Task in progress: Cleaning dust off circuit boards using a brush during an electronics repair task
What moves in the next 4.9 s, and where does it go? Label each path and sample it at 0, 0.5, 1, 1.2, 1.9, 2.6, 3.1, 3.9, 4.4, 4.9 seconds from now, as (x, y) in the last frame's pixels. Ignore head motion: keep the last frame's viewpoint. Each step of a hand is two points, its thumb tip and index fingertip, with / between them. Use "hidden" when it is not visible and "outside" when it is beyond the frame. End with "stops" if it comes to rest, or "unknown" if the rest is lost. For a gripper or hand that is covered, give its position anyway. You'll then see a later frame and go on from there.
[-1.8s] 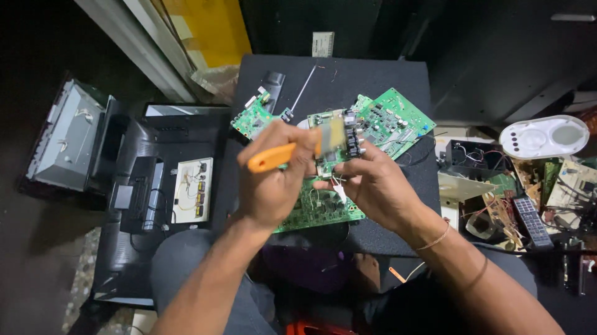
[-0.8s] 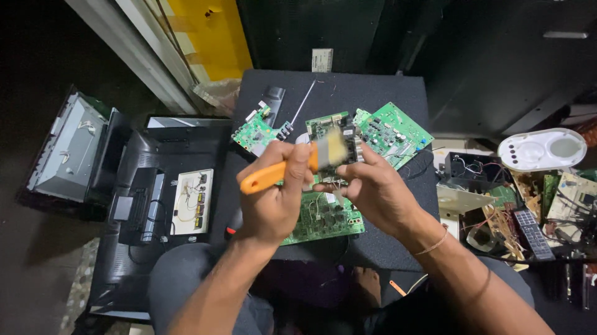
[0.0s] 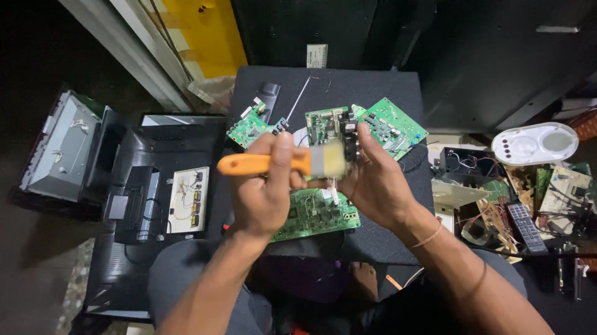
orange-handled paintbrush: (283, 163) (296, 174) (294, 169) (272, 153) (271, 159) (259, 149) (257, 147) (249, 144) (287, 144) (312, 150)
small green circuit board with AV jacks: (332, 143) (329, 139) (330, 145) (328, 144) (324, 144) (315, 147) (316, 146) (323, 139) (331, 152) (342, 158)
left hand: (287, 139)/(304, 156) (302, 163)/(315, 164) (311, 165)/(312, 156) (285, 144)/(290, 145) (283, 148)/(284, 156) (279, 151)/(278, 141) (268, 136)/(267, 150) (256, 127)/(255, 144) (297, 141)/(302, 131) (319, 150)/(325, 135)
right hand: (364, 122)/(318, 139) (354, 140)/(332, 126) (352, 135)/(327, 129) (350, 138)/(321, 130) (345, 140)/(319, 128) (331, 157)/(311, 148) (327, 156)/(314, 148) (342, 142)/(326, 135) (352, 130)/(339, 133) (365, 125)/(329, 134)

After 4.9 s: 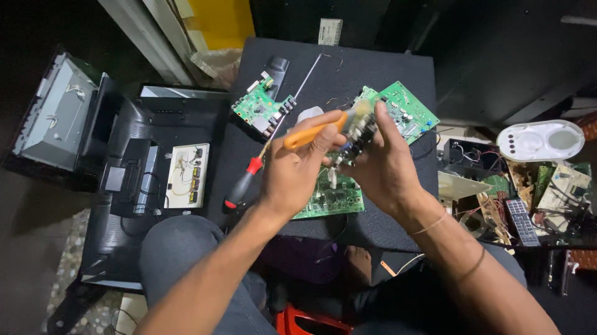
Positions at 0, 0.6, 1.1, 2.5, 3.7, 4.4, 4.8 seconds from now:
orange-handled paintbrush: (326, 128) (304, 127) (315, 133) (296, 121) (279, 119) (285, 122) (273, 114)
small green circuit board with AV jacks: (355, 139) (358, 144) (360, 147) (346, 144) (332, 139) (337, 144) (337, 134)
left hand: (334, 128)/(341, 112) (310, 115)/(319, 118) (321, 121)/(325, 128) (299, 108)/(304, 116) (286, 120)/(301, 113) (295, 117)/(302, 116) (277, 108)/(290, 110)
right hand: (384, 104)/(341, 114) (381, 124)/(349, 103) (377, 125)/(346, 111) (344, 164)/(337, 97) (345, 151)/(337, 94) (338, 147)/(337, 99) (342, 144)/(339, 104)

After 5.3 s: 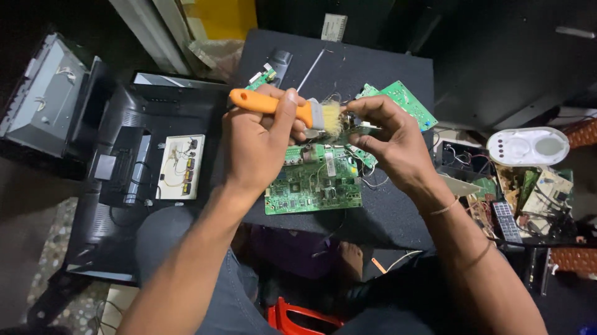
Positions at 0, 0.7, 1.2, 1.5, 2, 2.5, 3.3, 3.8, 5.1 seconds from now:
orange-handled paintbrush: (286, 109) (281, 107) (266, 100) (282, 109) (291, 113) (295, 107) (292, 113) (278, 110) (320, 121)
small green circuit board with AV jacks: (346, 126) (348, 125) (350, 120) (350, 122) (335, 137) (334, 145) (350, 136) (354, 117) (362, 118)
left hand: (292, 95)/(302, 106) (283, 93)/(297, 104) (269, 84)/(286, 97) (288, 95)/(296, 109) (296, 102)/(299, 113) (302, 100)/(305, 107) (299, 103)/(311, 107) (286, 97)/(286, 111) (332, 133)/(336, 116)
right hand: (348, 141)/(350, 105) (343, 136)/(349, 101) (361, 130)/(367, 97) (353, 136)/(359, 107) (343, 153)/(345, 125) (344, 157)/(347, 130) (365, 144)/(371, 109) (371, 129)/(378, 94) (367, 116)/(374, 101)

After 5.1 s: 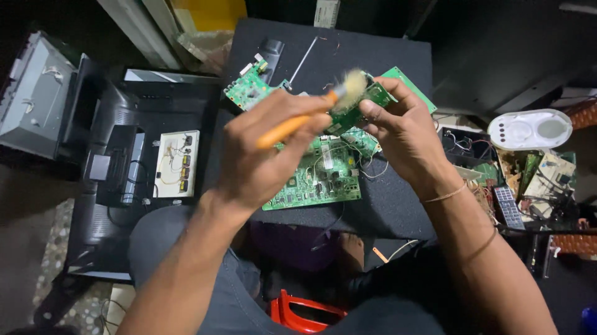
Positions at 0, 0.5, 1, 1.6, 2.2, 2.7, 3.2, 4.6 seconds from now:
orange-handled paintbrush: (311, 113) (296, 122) (277, 101) (257, 97) (313, 136) (245, 101) (283, 115) (289, 116)
small green circuit board with AV jacks: (357, 107) (357, 104) (355, 99) (343, 106) (342, 104) (354, 99) (350, 112) (349, 120)
left hand: (323, 125)/(328, 107) (307, 112)/(300, 122) (282, 88)/(291, 101) (297, 97)/(299, 97) (341, 147)/(330, 149) (300, 106)/(304, 92) (326, 118)/(330, 103) (329, 133)/(321, 125)
right hand: (362, 105)/(370, 89) (369, 102)/(379, 89) (362, 103)/(371, 86) (353, 115)/(362, 101) (354, 108)/(366, 97) (365, 92)/(371, 77) (363, 98)/(366, 90) (361, 92)/(376, 91)

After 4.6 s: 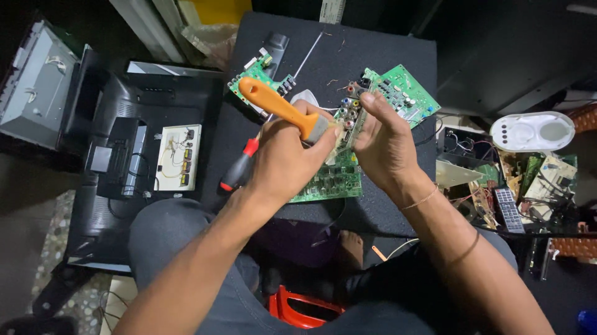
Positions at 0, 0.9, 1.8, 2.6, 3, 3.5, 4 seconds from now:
orange-handled paintbrush: (291, 114) (280, 122) (286, 116) (300, 145) (318, 163) (324, 147) (293, 130)
small green circuit board with AV jacks: (351, 118) (349, 122) (351, 129) (346, 129) (350, 130) (349, 135) (353, 126)
left hand: (331, 131)/(323, 123) (334, 119)/(333, 108) (331, 133)/(318, 137) (318, 133)/(334, 130) (340, 149)/(344, 143) (317, 146)/(331, 132) (328, 123)/(333, 114)
right hand: (363, 90)/(378, 90) (360, 96)/(352, 76) (358, 104)/(361, 89) (353, 101)/(348, 90) (347, 111)/(347, 98) (350, 107)/(348, 99) (359, 98)/(351, 88)

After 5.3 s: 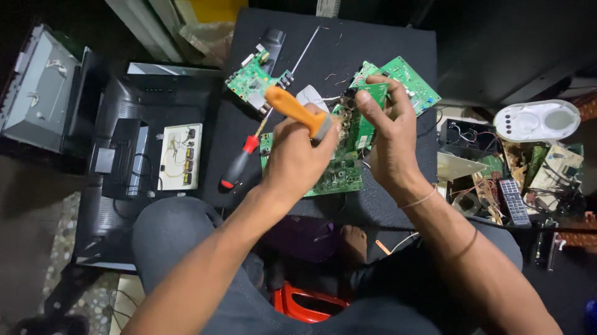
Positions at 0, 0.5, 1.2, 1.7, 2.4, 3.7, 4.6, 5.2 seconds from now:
orange-handled paintbrush: (304, 114) (295, 122) (276, 110) (289, 117) (262, 110) (279, 127) (264, 136) (288, 148)
small green circuit board with AV jacks: (360, 117) (352, 118) (345, 124) (344, 124) (342, 101) (343, 98) (340, 95) (357, 111)
left hand: (337, 125)/(326, 123) (329, 121)/(330, 116) (321, 111)/(320, 104) (317, 111)/(319, 109) (303, 89)/(307, 74) (317, 106)/(310, 90) (319, 113)/(307, 97) (337, 121)/(327, 99)
right hand: (364, 95)/(373, 80) (351, 91)/(355, 77) (351, 87)/(348, 82) (352, 87)/(347, 84) (353, 101)/(358, 86) (364, 121)/(346, 120) (365, 95)/(350, 87) (360, 83)/(361, 85)

